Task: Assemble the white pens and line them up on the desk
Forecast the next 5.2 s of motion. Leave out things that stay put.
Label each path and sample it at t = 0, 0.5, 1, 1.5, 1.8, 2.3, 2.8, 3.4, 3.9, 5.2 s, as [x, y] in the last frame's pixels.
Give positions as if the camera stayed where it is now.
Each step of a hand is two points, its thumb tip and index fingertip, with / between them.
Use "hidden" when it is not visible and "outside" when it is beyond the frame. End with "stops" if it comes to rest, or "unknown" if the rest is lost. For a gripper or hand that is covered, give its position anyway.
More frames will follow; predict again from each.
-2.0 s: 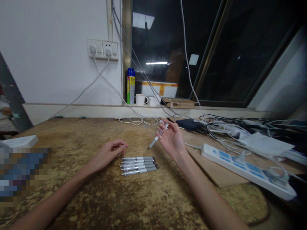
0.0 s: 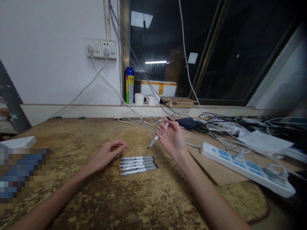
white pen with grey grip: [158, 135] [157, 134] [134, 148] [134, 144] [135, 152] [135, 156] [136, 156] [136, 156] [135, 156] [134, 140]
row of white pens: [138, 165] [138, 165] [138, 165] [138, 165] [138, 165] [138, 165] [138, 165] [138, 165] [136, 165] [134, 146]
left hand: [127, 146]/[128, 150] [126, 146]/[128, 148] [130, 148]/[130, 148] [123, 143]/[124, 144] [125, 151]/[125, 153] [125, 154]/[124, 156] [120, 147]/[123, 149] [115, 147]/[117, 143] [123, 150]/[123, 143] [123, 133]/[127, 132]
right hand: [169, 120]/[167, 121] [158, 123]/[156, 122] [136, 145]/[135, 148] [145, 145]/[145, 147] [146, 152]/[146, 154] [146, 154]/[147, 156] [150, 146]/[145, 149] [151, 146]/[147, 146] [147, 152]/[144, 146] [145, 136]/[142, 131]

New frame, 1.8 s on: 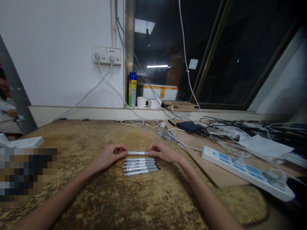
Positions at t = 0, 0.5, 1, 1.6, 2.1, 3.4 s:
white pen with grey grip: [138, 153] [138, 158] [138, 157] [138, 157] [138, 157] [137, 142]
row of white pens: [141, 167] [141, 167] [141, 167] [141, 167] [139, 166] [137, 148]
left hand: [129, 153]/[129, 154] [128, 156]/[128, 158] [124, 148]/[127, 151] [119, 149]/[120, 144] [127, 151]/[126, 144] [127, 135]/[130, 134]
right hand: [148, 154]/[149, 155] [149, 155]/[149, 158] [153, 148]/[147, 151] [154, 148]/[150, 148] [149, 154]/[146, 147] [147, 138]/[144, 134]

